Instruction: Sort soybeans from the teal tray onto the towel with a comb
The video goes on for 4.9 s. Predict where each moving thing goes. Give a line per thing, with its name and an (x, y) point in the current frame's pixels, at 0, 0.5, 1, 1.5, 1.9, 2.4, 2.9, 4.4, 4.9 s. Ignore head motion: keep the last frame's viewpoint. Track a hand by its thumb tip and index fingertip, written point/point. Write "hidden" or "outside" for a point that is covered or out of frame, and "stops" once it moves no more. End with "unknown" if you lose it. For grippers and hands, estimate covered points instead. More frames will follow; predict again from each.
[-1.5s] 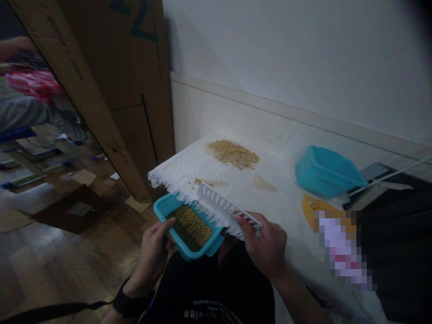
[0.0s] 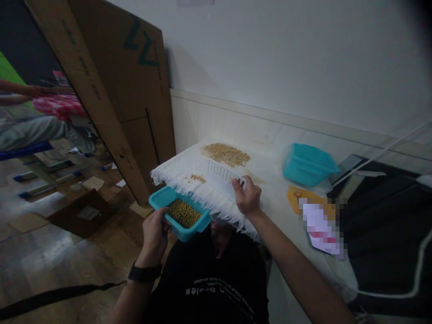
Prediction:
white slotted plastic comb: (222, 177) (221, 179) (220, 180) (217, 181) (216, 183) (215, 184) (212, 187) (213, 181) (205, 180)
right hand: (233, 181)/(236, 186) (233, 182)/(236, 187) (232, 183)/(234, 188) (230, 184)/(232, 189) (228, 186)/(231, 190) (227, 188)/(229, 191) (225, 191)/(227, 194) (222, 184)/(227, 188) (215, 182)/(219, 187)

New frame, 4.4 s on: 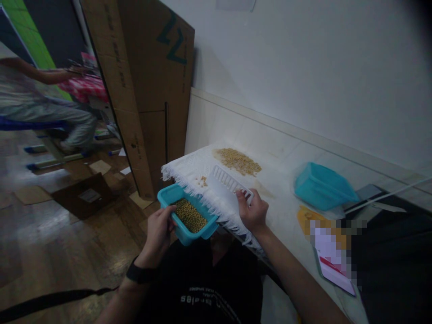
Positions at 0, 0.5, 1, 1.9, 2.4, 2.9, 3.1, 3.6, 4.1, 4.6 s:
white slotted plastic comb: (228, 187) (222, 185) (224, 189) (216, 192) (217, 182) (220, 183) (220, 183) (217, 184) (218, 184) (212, 183)
left hand: (177, 206)/(172, 218) (176, 205)/(171, 217) (175, 205)/(170, 216) (171, 202)/(165, 214) stops
right hand: (238, 193)/(241, 197) (232, 190)/(234, 194) (235, 195)/(237, 200) (228, 196)/(230, 201) (226, 186)/(228, 190) (228, 187)/(230, 191) (228, 188)/(230, 192) (225, 189)/(227, 192) (225, 190)/(227, 193) (220, 189)/(223, 192)

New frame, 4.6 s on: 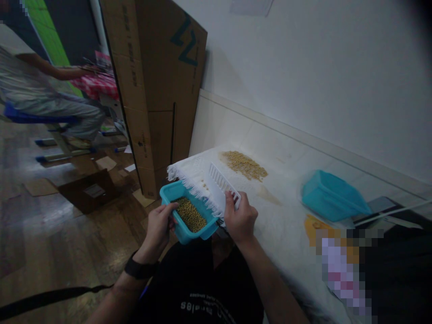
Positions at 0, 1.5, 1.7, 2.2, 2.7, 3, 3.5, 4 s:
white slotted plastic comb: (221, 187) (222, 178) (221, 178) (218, 177) (223, 185) (222, 187) (213, 177) (231, 178)
right hand: (229, 193)/(230, 196) (231, 182)/(231, 187) (229, 181)/(229, 185) (226, 181)/(226, 185) (231, 192)/(231, 197) (230, 192)/(231, 197) (223, 183)/(224, 187) (239, 181)/(240, 187)

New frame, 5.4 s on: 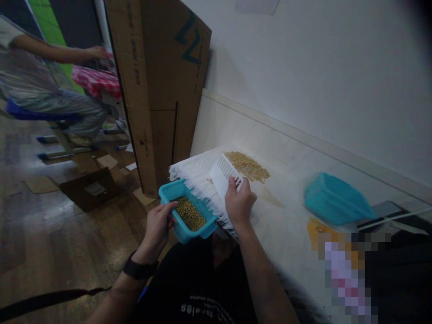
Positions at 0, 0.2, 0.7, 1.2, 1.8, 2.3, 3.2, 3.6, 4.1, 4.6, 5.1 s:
white slotted plastic comb: (224, 175) (222, 175) (217, 176) (212, 184) (234, 182) (233, 182) (225, 182) (217, 188) (224, 179) (241, 185) (271, 192)
right hand: (232, 177)/(232, 183) (231, 179)/(231, 184) (225, 182)/(226, 185) (225, 189)/(225, 190) (244, 186)/(244, 190) (243, 187)/(244, 191) (232, 185)/(233, 190) (223, 195)/(223, 197) (233, 184)/(233, 190) (254, 187)/(252, 192) (285, 195)/(282, 200)

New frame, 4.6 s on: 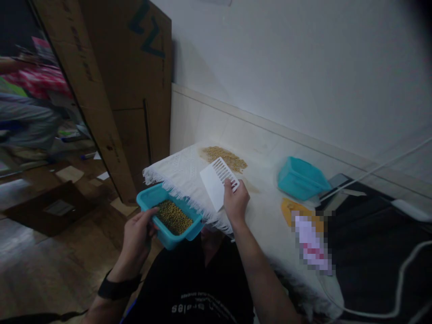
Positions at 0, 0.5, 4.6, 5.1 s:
white slotted plastic comb: (217, 180) (246, 183) (273, 176) (249, 179)
right hand: (229, 180)/(228, 186) (258, 183)/(257, 188) (281, 175)/(283, 182) (258, 171)/(256, 173)

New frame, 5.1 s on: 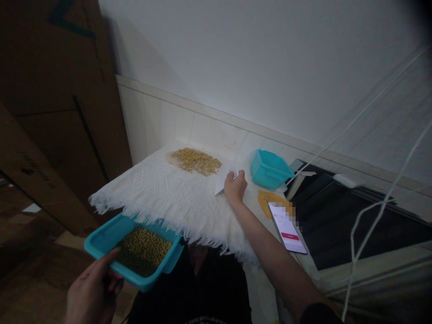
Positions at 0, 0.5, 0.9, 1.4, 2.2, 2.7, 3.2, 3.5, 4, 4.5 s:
white slotted plastic comb: (225, 182) (224, 166) (196, 152) (190, 157) (151, 165) (167, 159) (191, 158) (203, 154) (200, 149) (195, 153)
right hand: (233, 172)/(232, 174) (231, 165)/(233, 169) (205, 149)/(206, 148) (198, 157)/(197, 156) (165, 175)/(163, 173) (178, 171)/(175, 168) (198, 154)/(197, 154) (209, 153)/(210, 151) (206, 149)/(207, 145) (203, 151)/(203, 149)

